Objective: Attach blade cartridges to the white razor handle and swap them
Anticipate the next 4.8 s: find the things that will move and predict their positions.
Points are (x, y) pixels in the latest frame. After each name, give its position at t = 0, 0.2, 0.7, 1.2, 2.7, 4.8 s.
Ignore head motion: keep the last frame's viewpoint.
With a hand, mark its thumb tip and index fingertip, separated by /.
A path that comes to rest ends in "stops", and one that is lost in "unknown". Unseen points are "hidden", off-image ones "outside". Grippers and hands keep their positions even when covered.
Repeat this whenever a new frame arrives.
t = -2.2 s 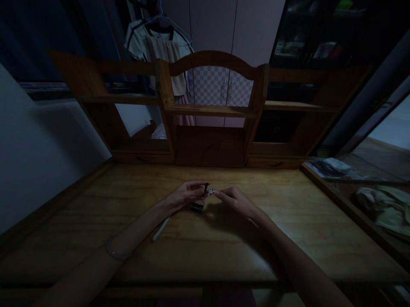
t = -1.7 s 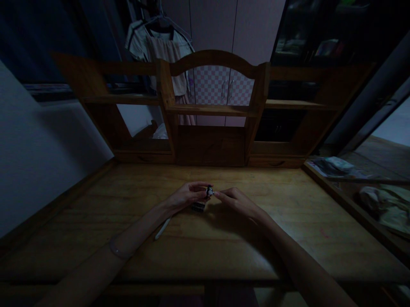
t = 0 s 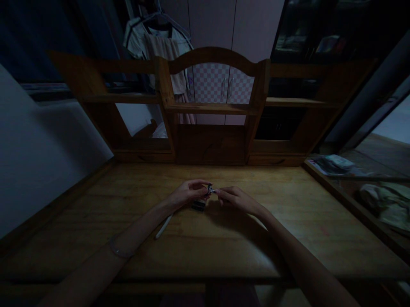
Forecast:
black and silver razor handle: (217, 192) (216, 193) (218, 187) (217, 187) (232, 182) (330, 208)
white toothbrush: (167, 223) (167, 223) (167, 223) (167, 223) (167, 223) (310, 215)
clear blade cartridge tray: (199, 205) (199, 205) (199, 205) (199, 205) (199, 205) (317, 213)
dark blade cartridge: (209, 189) (209, 188) (207, 184) (207, 183) (220, 165) (315, 195)
left hand: (208, 191)/(211, 184) (208, 191)/(210, 185) (206, 186)/(209, 184) (205, 184)/(208, 185) (197, 178)/(202, 181) (312, 208)/(307, 198)
right hand: (219, 191)/(221, 205) (219, 192)/(220, 204) (220, 187)/(218, 190) (219, 188)/(219, 190) (232, 172)/(225, 178) (328, 204)/(330, 206)

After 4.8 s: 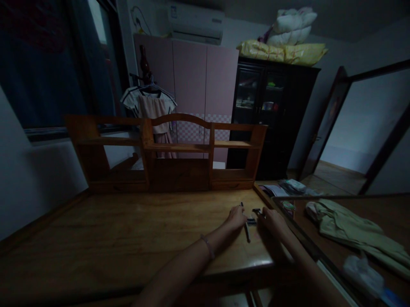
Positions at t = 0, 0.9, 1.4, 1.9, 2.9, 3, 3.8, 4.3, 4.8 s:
black and silver razor handle: (263, 218) (263, 221) (263, 221) (263, 221) (263, 221) (261, 219) (179, 222) (190, 197) (188, 206)
white toothbrush: (245, 223) (243, 223) (243, 223) (243, 223) (243, 223) (243, 223) (164, 221) (155, 226) (147, 228)
clear blade cartridge tray: (252, 222) (251, 221) (251, 221) (251, 221) (251, 221) (251, 222) (172, 225) (159, 231) (159, 231)
dark blade cartridge: (256, 210) (255, 209) (255, 209) (255, 209) (255, 209) (254, 209) (177, 215) (189, 188) (183, 195)
left hand: (247, 218)/(247, 211) (207, 201)/(210, 199) (152, 194)/(155, 193) (150, 197)/(154, 200) (155, 204)/(149, 210) (156, 204)/(150, 210) (157, 202)/(155, 209) (161, 213)/(166, 205) (159, 215)/(166, 204)
right hand: (261, 215)/(263, 216) (277, 219)/(277, 205) unknown

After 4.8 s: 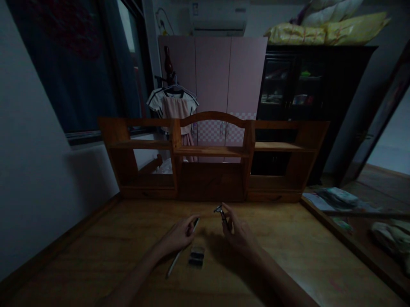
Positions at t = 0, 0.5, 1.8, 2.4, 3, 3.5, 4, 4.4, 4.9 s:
black and silver razor handle: (226, 223) (222, 224) (225, 228) (232, 221) (230, 223) (229, 225) (231, 224) (229, 224) (234, 215)
white toothbrush: (181, 249) hidden hidden (181, 251) (181, 251) (181, 251) (181, 251) (185, 248) (194, 208)
dark blade cartridge: (218, 208) (212, 216) (213, 224) (206, 221) (199, 249) stops
left hand: (194, 233)/(200, 218) (208, 211)/(211, 211) (212, 223)/(216, 223) (206, 223)/(203, 222) (203, 246)/(201, 244) (203, 246)/(206, 242) (202, 236)/(201, 231) (190, 240)/(186, 241) (195, 206)/(198, 202)
right hand: (227, 223)/(224, 206) (223, 226)/(217, 220) (220, 229)/(221, 237) (225, 220)/(228, 228) (224, 222)/(226, 229) (223, 223)/(225, 231) (223, 223)/(226, 231) (223, 223)/(224, 230) (229, 217)/(226, 214)

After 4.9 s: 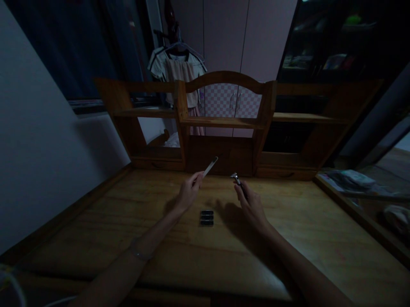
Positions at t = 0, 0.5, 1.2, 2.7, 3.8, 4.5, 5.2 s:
white toothbrush: (202, 177) (214, 178) (220, 185) stops
left hand: (203, 176)/(206, 173) (212, 185)/(216, 173) (217, 191)/(219, 184) (213, 192)/(214, 185) (213, 192)/(214, 184) (214, 192)/(215, 185) (215, 193)/(217, 186)
right hand: (238, 188)/(235, 185) (242, 187)/(236, 193) (243, 190)/(242, 196) (239, 193)/(243, 200) (241, 199)/(247, 201) stops

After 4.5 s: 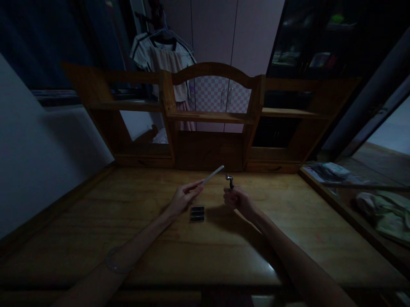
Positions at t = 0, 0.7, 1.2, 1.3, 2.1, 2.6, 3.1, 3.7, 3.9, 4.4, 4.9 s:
black and silver razor handle: (232, 187) (232, 186) (231, 186) (232, 186) (233, 183) (237, 182) (234, 185) (237, 183) (235, 185) (240, 181) (241, 181)
left hand: (204, 189)/(205, 181) (205, 190)/(207, 182) (205, 190)/(207, 182) (206, 191)/(208, 182) (205, 189)/(210, 183) (204, 190)/(210, 185) (206, 192)/(210, 187) (206, 192)/(211, 187) (207, 193)/(211, 188) (206, 193)/(212, 188) (206, 192)/(208, 182)
right hand: (229, 194)/(237, 197) (228, 193)/(236, 196) (228, 192)/(235, 196) (228, 192)/(235, 196) (230, 187)/(236, 194) (235, 185)/(236, 191) (232, 188)/(232, 193) (235, 186)/(235, 192) (234, 186)/(235, 193) (235, 185)/(235, 191) (237, 183)/(239, 192)

